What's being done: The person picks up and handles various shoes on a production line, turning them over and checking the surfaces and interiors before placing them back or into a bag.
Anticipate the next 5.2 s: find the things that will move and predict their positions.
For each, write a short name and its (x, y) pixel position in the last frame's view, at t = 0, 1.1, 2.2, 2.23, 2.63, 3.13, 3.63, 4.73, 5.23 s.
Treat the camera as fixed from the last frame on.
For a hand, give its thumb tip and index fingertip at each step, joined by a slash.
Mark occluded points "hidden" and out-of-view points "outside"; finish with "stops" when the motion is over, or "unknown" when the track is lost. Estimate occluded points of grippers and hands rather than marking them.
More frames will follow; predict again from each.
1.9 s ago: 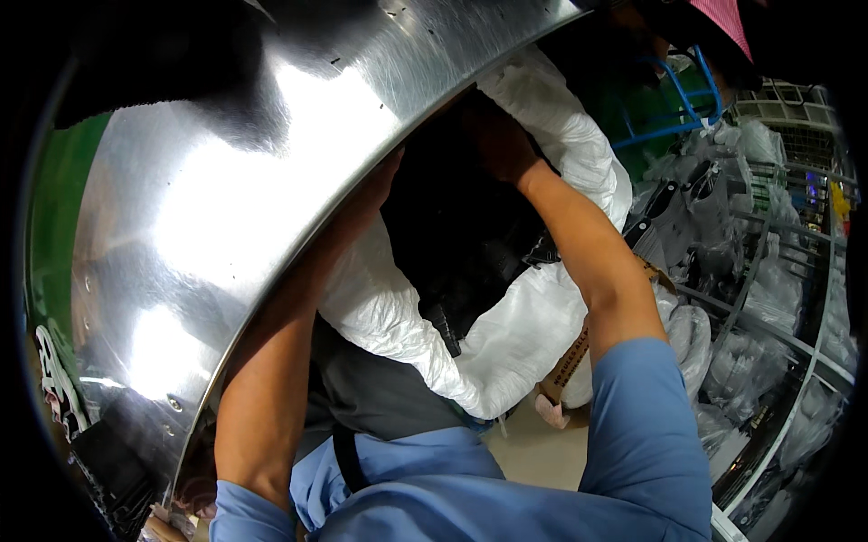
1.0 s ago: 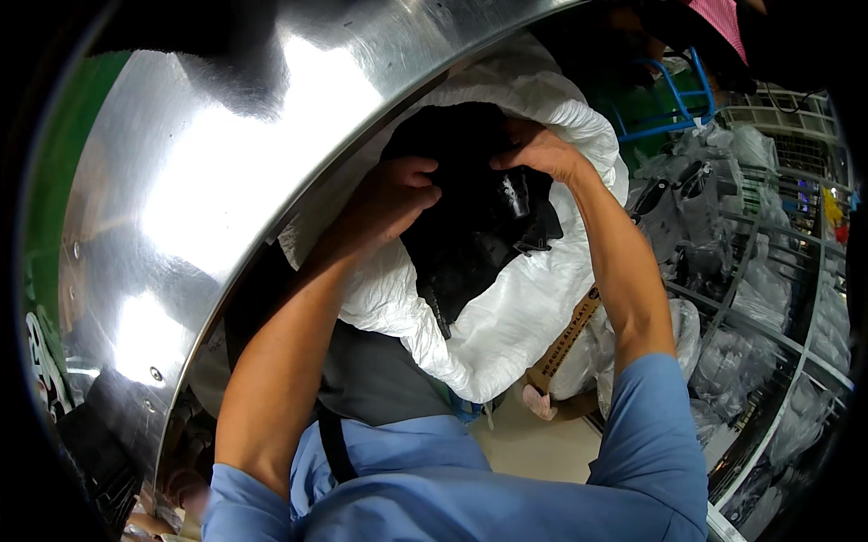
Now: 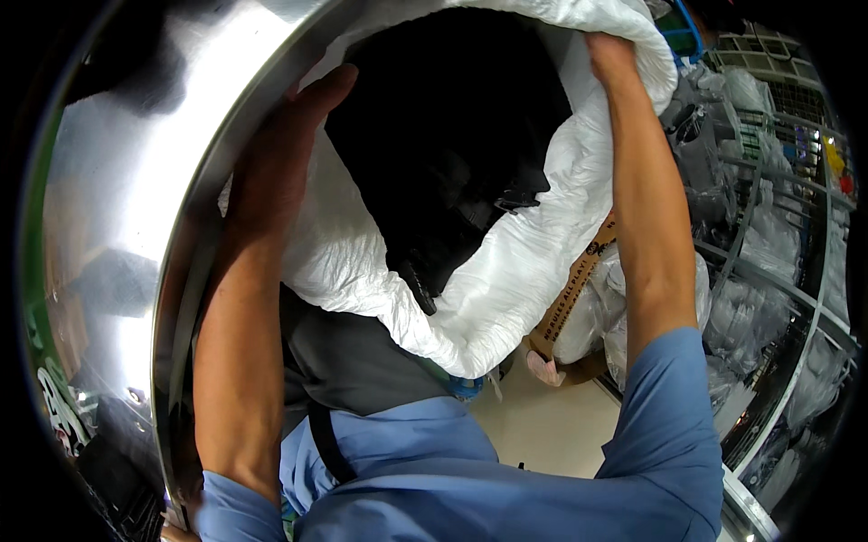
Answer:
stack of black perforated shoe inserts: hidden hidden (420, 321) (356, 337) hidden hidden hidden hidden hidden
left hand: (348, 78)/(323, 49) (400, 62)/(399, 21) (291, 75)/outside (227, 66)/outside (88, 213)/(84, 168) (120, 234)/(108, 224) (119, 231)/(108, 223) (121, 227)/(112, 216) (113, 232)/(106, 223)
right hand: (557, 28)/(555, 12) (487, 66)/(495, 44) (466, 409)/(560, 162) (432, 416)/(554, 153) unknown

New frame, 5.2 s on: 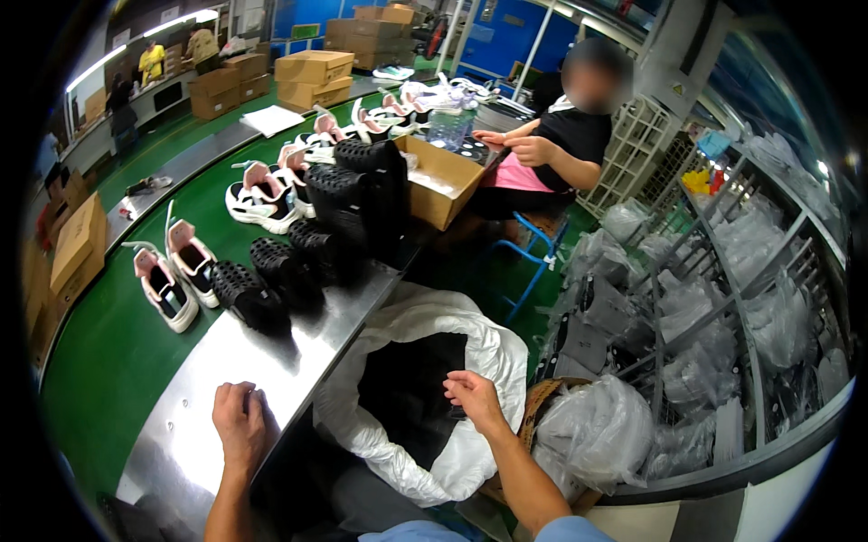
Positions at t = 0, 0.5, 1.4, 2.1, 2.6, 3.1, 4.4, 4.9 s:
white, black and pink sneaker (left foot): (164, 290) (164, 290) (164, 290) (164, 290) (164, 290) (164, 290) (141, 320) (147, 331)
white, black and pink sneaker (right foot): (194, 263) (194, 263) (194, 263) (194, 263) (194, 263) (194, 263) (175, 297) (178, 304)
left hand: (253, 396)/(251, 391) (265, 390)/(264, 386) (269, 387)/(268, 384) (272, 380)/(268, 378) (273, 374)/(269, 368) (275, 374)/(272, 370) (175, 328)/(169, 307) (167, 332)/(156, 301)
right hand: (449, 382)/(447, 377) (426, 394)/(423, 387) (401, 405)/(399, 398) (278, 360)/(277, 351) (275, 337)/(273, 332) (276, 340)/(274, 337) (459, 467)/(456, 463) (445, 476)/(446, 471)

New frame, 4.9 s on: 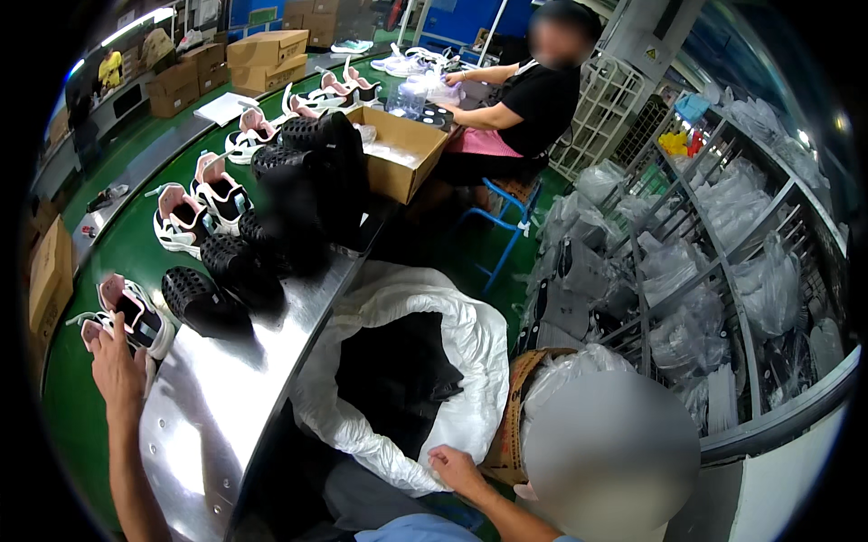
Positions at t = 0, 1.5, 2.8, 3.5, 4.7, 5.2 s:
stack of black perforated shoe inserts: hidden hidden (409, 354) (373, 389) (274, 206) (266, 210)
white, black and pink sneaker (left foot): (114, 350) hidden (105, 385) stops
white, black and pink sneaker (right foot): (138, 316) hidden (122, 347) stops
left hand: (131, 348)/(116, 317) (263, 417)/(281, 397) (261, 419)/(282, 389) (329, 371)/(341, 362) (228, 313)/(173, 271) (146, 379)/(127, 360)
right hand: (430, 458)/(430, 452) (399, 307)/(404, 289) (429, 366)/(419, 346) (419, 443)/(416, 390) (284, 244)/(308, 186) (256, 365)/(247, 354)

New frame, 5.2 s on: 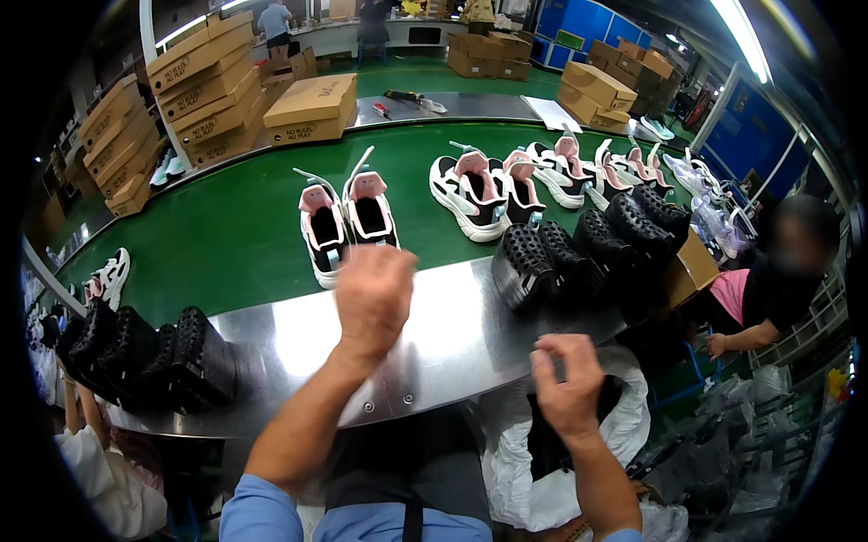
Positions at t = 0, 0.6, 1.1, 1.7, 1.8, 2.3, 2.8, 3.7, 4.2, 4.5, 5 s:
white, black and pink sneaker (left foot): (324, 234) (332, 203) (349, 214) (352, 203) (349, 202) (339, 194) (329, 188) (345, 201) (274, 277) (267, 287) (267, 287)
white, black and pink sneaker (right foot): (370, 217) (374, 196) (401, 226) (382, 217) (383, 211) (356, 208) (356, 208) (382, 217) (338, 287) (345, 312) (363, 307)
left hand: (410, 279)/(409, 251) (375, 204)/(368, 201) (393, 278)/(387, 251) (401, 246)/(381, 240) (399, 239)/(379, 236) (374, 235)/(355, 225) (373, 227)/(366, 222) (376, 240)/(369, 226) (319, 370)/(316, 332) (353, 287)/(345, 284) (370, 268)/(372, 285)
right hand: (541, 355)/(547, 344) (441, 352)/(451, 334) (437, 369)/(448, 349) (395, 375)/(413, 356) (391, 368)/(411, 353) (412, 348)/(427, 334) (416, 343)/(429, 334) (511, 507)/(510, 505) (351, 356)/(362, 295) (362, 327)/(376, 316) (389, 315)/(396, 308)

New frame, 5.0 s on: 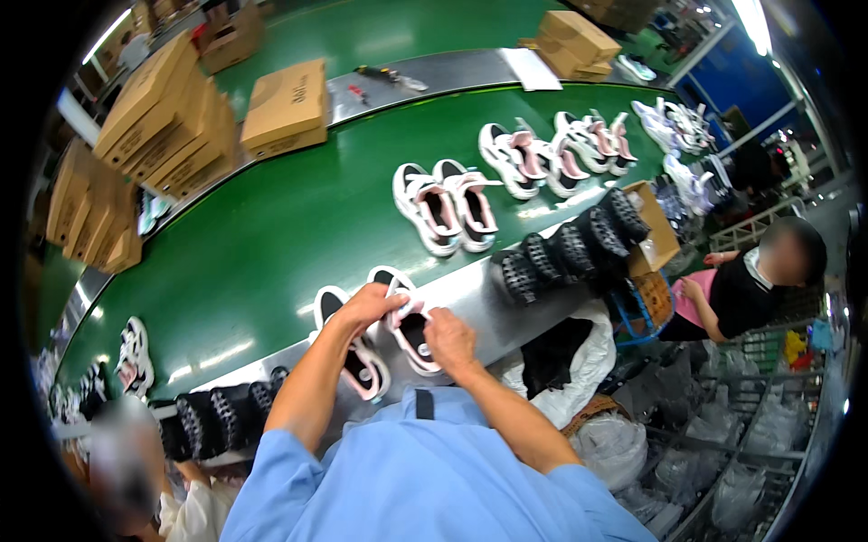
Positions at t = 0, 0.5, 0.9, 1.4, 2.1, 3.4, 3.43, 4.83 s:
white, black and pink sneaker (left foot): (350, 346) (350, 346) (350, 346) (350, 346) (350, 346) (350, 346) (350, 346) (359, 323)
black perforated shoe insert: hidden (606, 236) (573, 244) (456, 362) (423, 328) hidden hidden hidden
left hand: (410, 297)/(411, 305) (413, 302)/(418, 305) (405, 303)/(409, 307) (425, 300)/(423, 305) (428, 310)/(421, 289) (278, 408)/(265, 405) (258, 422)/(243, 422) (363, 351)/(350, 341)
right hand: (428, 324)/(431, 316) (612, 255)/(638, 251) (578, 271)/(597, 271) (465, 361)/(491, 368) (419, 344)/(435, 333) (441, 348)/(459, 332) (438, 350)/(454, 336) (405, 399)/(432, 384)

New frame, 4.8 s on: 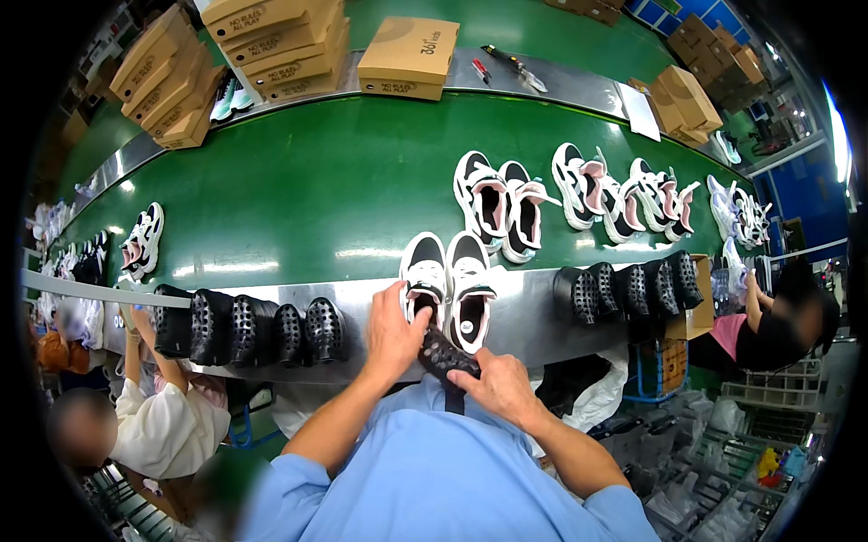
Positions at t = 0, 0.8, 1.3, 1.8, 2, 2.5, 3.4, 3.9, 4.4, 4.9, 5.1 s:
white, black and pink sneaker (left foot): (425, 282) (417, 301) (416, 301) (405, 304) (403, 305) (408, 323) (398, 392) (412, 392) (391, 321) (382, 321) (382, 321)
white, black and pink sneaker (right foot): (469, 289) (469, 289) (469, 289) (469, 289) (469, 289) (469, 289) (469, 289) (469, 289) (466, 298) (460, 313) (460, 316)
black perforated shoe insert: (446, 356) (424, 319) hidden hidden hidden hidden hidden hidden hidden hidden hidden
left hand: (421, 311)/(411, 297) (414, 314)/(411, 294) (401, 331)/(390, 316) (416, 336)/(418, 328) (413, 344)/(413, 339) (408, 371)/(386, 357) (375, 409)/(365, 369) (375, 408)/(372, 373) (389, 365)/(370, 361) (445, 337)/(435, 333) (442, 331)/(438, 327)
right hand: (450, 372)/(478, 366) (422, 328)/(436, 321) (427, 329)/(411, 316) (425, 293)/(423, 292) (421, 296)/(422, 300) (411, 303)/(413, 312) (394, 383)/(406, 379) (394, 393)/(402, 381) (478, 337)/(488, 338) (464, 348)/(476, 338) (466, 338)/(458, 317)

